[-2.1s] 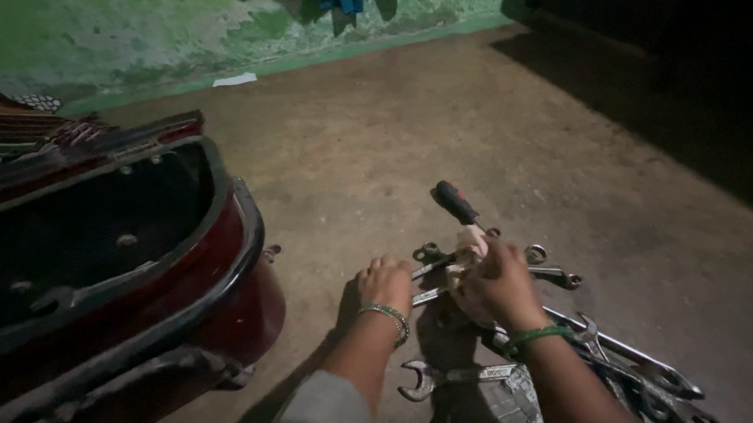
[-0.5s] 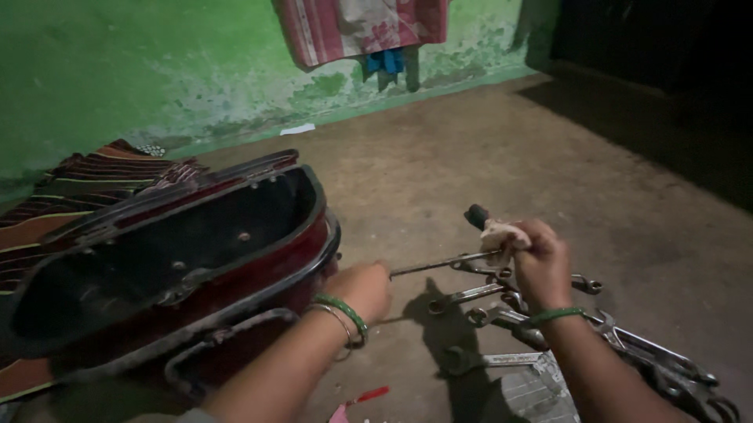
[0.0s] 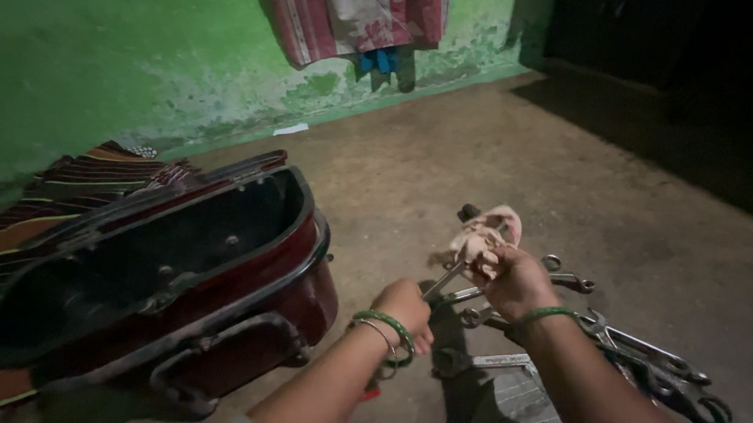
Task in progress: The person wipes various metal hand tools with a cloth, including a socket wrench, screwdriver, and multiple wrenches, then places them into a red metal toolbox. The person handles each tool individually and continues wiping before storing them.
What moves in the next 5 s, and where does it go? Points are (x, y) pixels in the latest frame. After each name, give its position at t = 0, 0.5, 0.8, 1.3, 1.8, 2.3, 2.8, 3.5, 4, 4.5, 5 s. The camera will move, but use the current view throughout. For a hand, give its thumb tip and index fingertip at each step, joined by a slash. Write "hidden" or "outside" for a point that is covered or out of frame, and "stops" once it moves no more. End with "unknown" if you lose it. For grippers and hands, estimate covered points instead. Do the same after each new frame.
pale pink wiping cloth: (485, 239) (486, 252) (465, 246) (432, 292) (413, 341) (476, 272) (485, 259) (499, 259) (515, 272) (502, 274) (471, 284)
long steel ring wrench: (453, 271) (426, 268) (453, 289) (422, 283) (398, 333) (422, 303) (408, 284) (440, 272) (456, 295) (443, 303) (445, 310)
left hand: (419, 312)/(427, 327) (392, 315)/(394, 319) (424, 305)/(425, 296) (426, 264)/(426, 246) (373, 328)/(376, 319) (400, 312)/(390, 324) (394, 296)/(386, 302) (424, 296)/(421, 311) (421, 306)/(419, 328) (407, 306)/(400, 330) (438, 330)/(437, 341)
right hand: (499, 252)/(489, 244) (505, 252)/(499, 233) (480, 238)/(471, 225) (426, 301)/(417, 283) (417, 316)/(418, 336) (473, 263)/(469, 255) (488, 262)/(486, 245) (515, 260)/(509, 248) (535, 262)/(525, 254) (509, 242)/(495, 249) (485, 244)/(465, 243)

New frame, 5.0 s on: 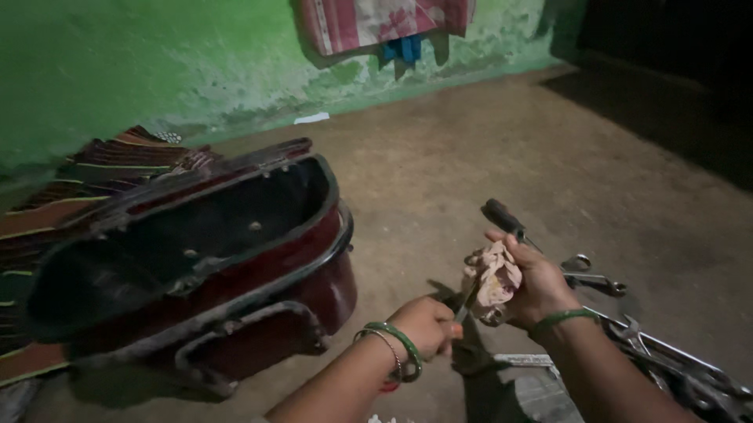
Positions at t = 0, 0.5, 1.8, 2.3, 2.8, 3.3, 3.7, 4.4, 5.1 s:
pale pink wiping cloth: (494, 280) hidden hidden (323, 230) (341, 224) (355, 218) (353, 222) (536, 242) (602, 280)
long steel ring wrench: (466, 305) hidden (406, 267) (246, 210) (240, 239) (236, 261) stops
left hand: (459, 326)/(457, 337) (434, 273)/(436, 260) (345, 268)/(358, 262) (141, 236)/(146, 223) (157, 307)/(162, 301) (119, 286)/(120, 277) (123, 276)/(121, 274) (334, 215)/(316, 194) (518, 289)/(512, 270)
right hand: (510, 238)/(489, 237) (429, 284)/(431, 259) (470, 307)/(454, 294) (322, 212)/(298, 196) (292, 260)/(292, 265) (285, 239)/(274, 214) (264, 209)/(281, 196) (565, 216)/(569, 217) (646, 246)/(659, 240)

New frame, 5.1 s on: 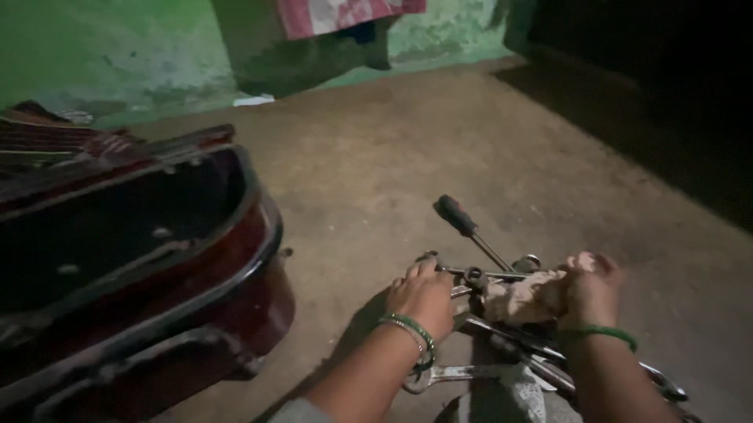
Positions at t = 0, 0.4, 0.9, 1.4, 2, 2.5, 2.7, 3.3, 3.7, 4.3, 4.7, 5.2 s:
pale pink wiping cloth: (535, 291) (521, 292) (477, 236) (419, 274) (391, 307) (368, 339) (399, 280) (372, 337) (375, 323) (395, 290) (392, 247) (378, 274)
shiny double ring wrench: (494, 275) (470, 283) (452, 286) (416, 291) (370, 329) (349, 323) (365, 330) (351, 325) (364, 357) (361, 336) (361, 324) (360, 319)
left hand: (449, 307)/(445, 285) (452, 295)/(450, 265) (425, 278)/(430, 269) (403, 252)/(409, 246) (388, 281)/(389, 274) (356, 269)/(360, 264) (378, 271)/(387, 254) (367, 265)/(366, 261) (383, 263)/(383, 261) (384, 264)/(385, 261) (406, 235)/(372, 232) (306, 210)/(385, 249)
right hand: (577, 259)/(590, 252) (542, 278)/(553, 256) (472, 270)/(483, 226) (431, 282)/(431, 246) (386, 286)/(389, 258) (376, 346)/(382, 328) (393, 287)/(393, 281) (382, 337)/(379, 313) (369, 329)/(371, 303) (390, 297)/(392, 278) (397, 279)/(400, 242) (387, 281)/(383, 261)

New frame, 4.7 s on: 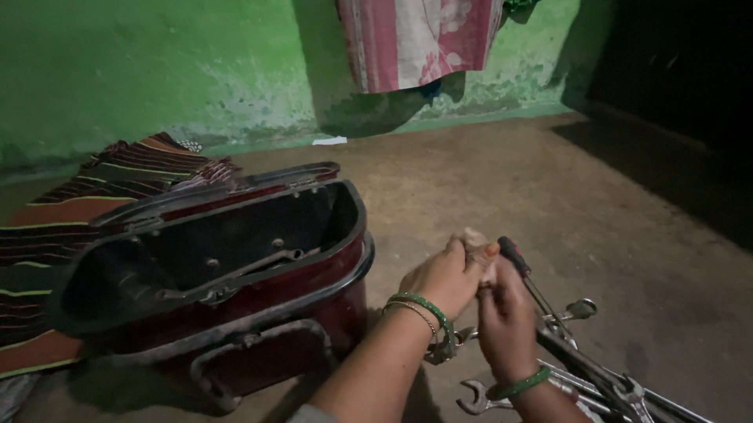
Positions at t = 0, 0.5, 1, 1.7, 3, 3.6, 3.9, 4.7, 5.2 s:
pale pink wiping cloth: (480, 256) (463, 280) (474, 276) (459, 260) (486, 300) (542, 274) (529, 288) (530, 288) (488, 284)
shiny double ring wrench: (452, 317) (451, 313) (455, 308) (453, 311) (448, 256) (459, 282) (469, 279) (486, 278) (506, 261)
left hand: (494, 246)/(457, 246) (411, 223)/(471, 259) (452, 286)/(455, 277) (445, 281)/(448, 275) (398, 230)/(399, 208) (395, 286)/(400, 286) (400, 279)/(404, 280) (436, 303)/(433, 299) (469, 311)/(467, 310)
right hand: (484, 283)/(488, 252) (471, 286)/(468, 269) (478, 276)/(468, 260) (468, 292)/(452, 253) (502, 304)/(496, 280) (545, 283)/(544, 261) (534, 288)/(538, 261) (552, 284)/(538, 268) (496, 276)/(489, 271)

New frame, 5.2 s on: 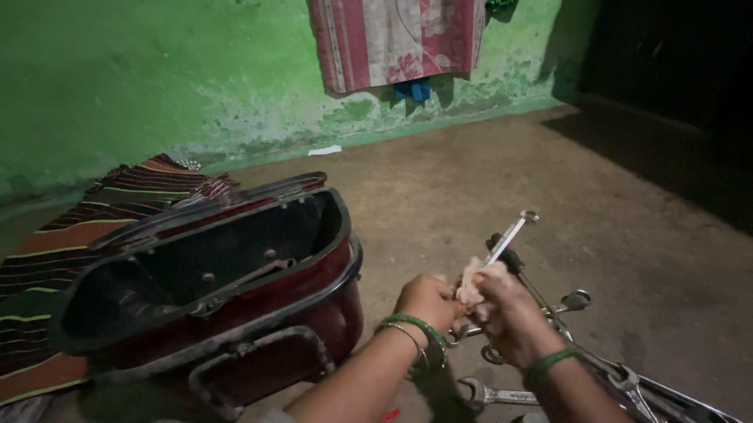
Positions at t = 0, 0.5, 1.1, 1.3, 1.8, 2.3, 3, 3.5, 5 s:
pale pink wiping cloth: (479, 283) (462, 312) (491, 288) (520, 265) (455, 263) (261, 214) (293, 260) (294, 220) (614, 303)
shiny double ring wrench: (494, 258) (442, 270) (446, 295) (454, 295) (359, 255) (220, 249) (247, 288) (238, 285) (238, 285)
left hand: (461, 310)/(460, 309) (439, 289)/(444, 274) (402, 315)/(398, 310) (417, 305)/(396, 311) (304, 265)/(287, 261) (185, 279)/(189, 276) (195, 311)/(206, 295) (186, 284)/(169, 268) (499, 342)/(503, 316)
right hand: (486, 275)/(480, 269) (463, 311)/(463, 294) (488, 289)/(484, 272) (519, 274)/(518, 248) (448, 273)/(452, 240) (279, 231)/(260, 211) (299, 263)/(298, 248) (307, 218)/(305, 192) (668, 282)/(635, 285)

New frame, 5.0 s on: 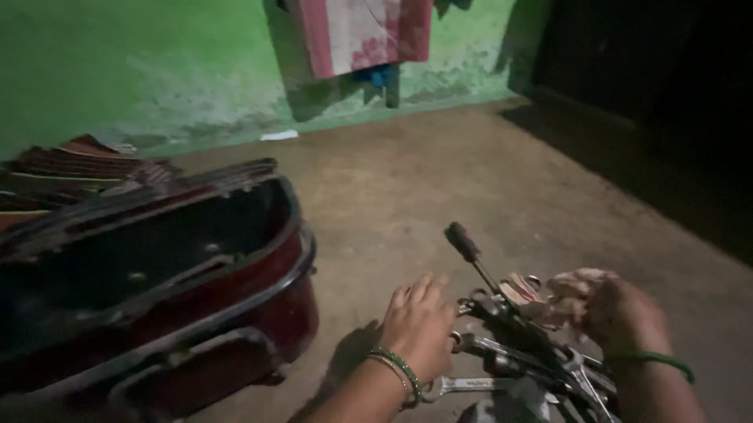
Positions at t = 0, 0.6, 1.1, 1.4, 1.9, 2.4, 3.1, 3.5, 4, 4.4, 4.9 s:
pale pink wiping cloth: (553, 294) (531, 303) (481, 307) (424, 296) (450, 272) (495, 286) (474, 271) (390, 329) (352, 359) (343, 364) (332, 370)
black and red handled screwdriver: (475, 261) (475, 261) (451, 258) stops
dark steel wrench: hidden hidden hidden hidden hidden (459, 335) (451, 309) (389, 299) (349, 351) (335, 355) (316, 360)
chrome offset ring wrench: (494, 302) (468, 299) (427, 288) stops
left hand: (450, 339)/(454, 313) (465, 371)/(474, 333) (388, 379)/(374, 362) (420, 332)/(413, 317) (433, 286)/(438, 271) (461, 331)/(458, 316) (437, 277)/(429, 268) (395, 300)/(397, 287) (345, 337)/(354, 325) (362, 339)/(370, 331) (309, 338)/(321, 324)
right hand: (599, 273)/(572, 277) (501, 355)/(505, 326) (431, 328)/(423, 315) (465, 282)/(448, 278) (457, 291)/(458, 266) (491, 300)/(492, 285) (485, 269)/(484, 244) (386, 320)/(382, 286) (354, 358)/(351, 332) (363, 406)/(359, 382) (335, 381)/(331, 354)

